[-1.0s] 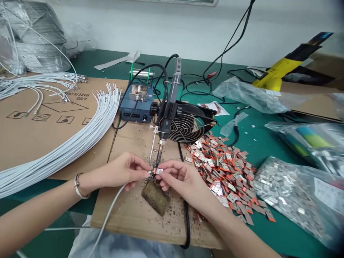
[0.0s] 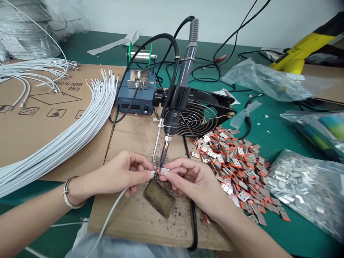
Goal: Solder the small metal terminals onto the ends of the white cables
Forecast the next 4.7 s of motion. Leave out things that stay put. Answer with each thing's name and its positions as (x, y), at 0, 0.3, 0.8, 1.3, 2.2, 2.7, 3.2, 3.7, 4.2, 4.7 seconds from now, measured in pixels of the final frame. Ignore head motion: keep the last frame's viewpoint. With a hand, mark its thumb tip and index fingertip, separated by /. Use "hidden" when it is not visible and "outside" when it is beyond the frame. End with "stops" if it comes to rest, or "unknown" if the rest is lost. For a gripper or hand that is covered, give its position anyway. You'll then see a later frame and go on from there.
white cable: (108, 218) (108, 218) (106, 221) (101, 224) (101, 226) (100, 226) stops

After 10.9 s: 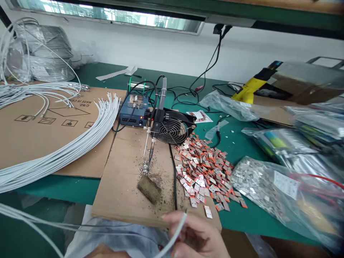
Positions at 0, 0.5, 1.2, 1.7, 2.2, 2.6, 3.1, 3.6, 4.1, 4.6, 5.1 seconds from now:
white cable: (153, 232) (132, 248) (139, 243) (139, 240) (139, 242) (140, 234) (139, 229) (100, 219) (105, 199) (106, 197) (108, 195)
small orange-edged metal terminal: hidden hidden hidden hidden (151, 257) (155, 234) (146, 240) (157, 179) (151, 166) stops

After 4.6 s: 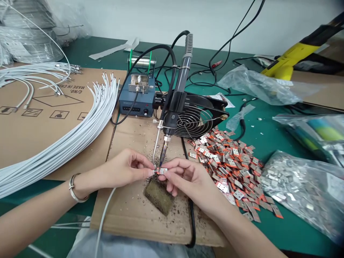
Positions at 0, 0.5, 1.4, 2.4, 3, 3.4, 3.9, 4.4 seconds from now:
right hand: (161, 173)/(160, 169) (162, 171)/(161, 169) (160, 172)/(161, 169) (163, 174)/(162, 171) (162, 173)/(161, 171) (164, 174)/(162, 172) (163, 173)/(162, 172) (156, 177)/(159, 174)

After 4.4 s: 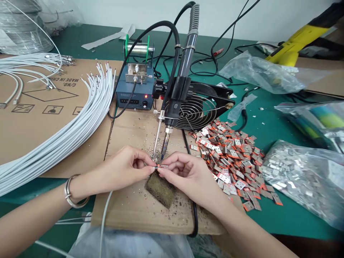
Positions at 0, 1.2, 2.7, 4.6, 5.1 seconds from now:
left hand: (154, 169)/(155, 174) (157, 168)/(154, 172) (157, 170)/(155, 175) (37, 136)/(47, 135) unknown
right hand: (157, 171)/(160, 168) (164, 167)/(163, 164) (166, 171)/(165, 168) unknown

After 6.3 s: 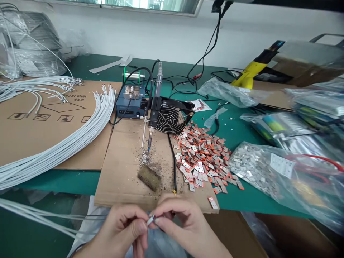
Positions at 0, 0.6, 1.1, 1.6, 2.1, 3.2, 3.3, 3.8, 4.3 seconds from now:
white cable: (150, 221) (150, 224) (152, 217) (155, 212) (148, 213) (153, 220) (155, 222) (160, 230) (154, 216)
left hand: (150, 220)/(147, 239) (146, 220)/(140, 239) (147, 219)/(150, 224) (157, 214)/(154, 228) (153, 214)/(145, 230) (158, 215)/(147, 237) (159, 216)/(147, 238) (162, 226)/(150, 246) (158, 216)/(150, 229)
right hand: (154, 219)/(150, 221) (151, 223)/(148, 227) (154, 219)/(154, 220) (170, 195)/(175, 213) (147, 210)/(154, 221) (152, 222)/(155, 222) (152, 222)/(154, 220) (169, 222)/(167, 225) (154, 214)/(156, 220)

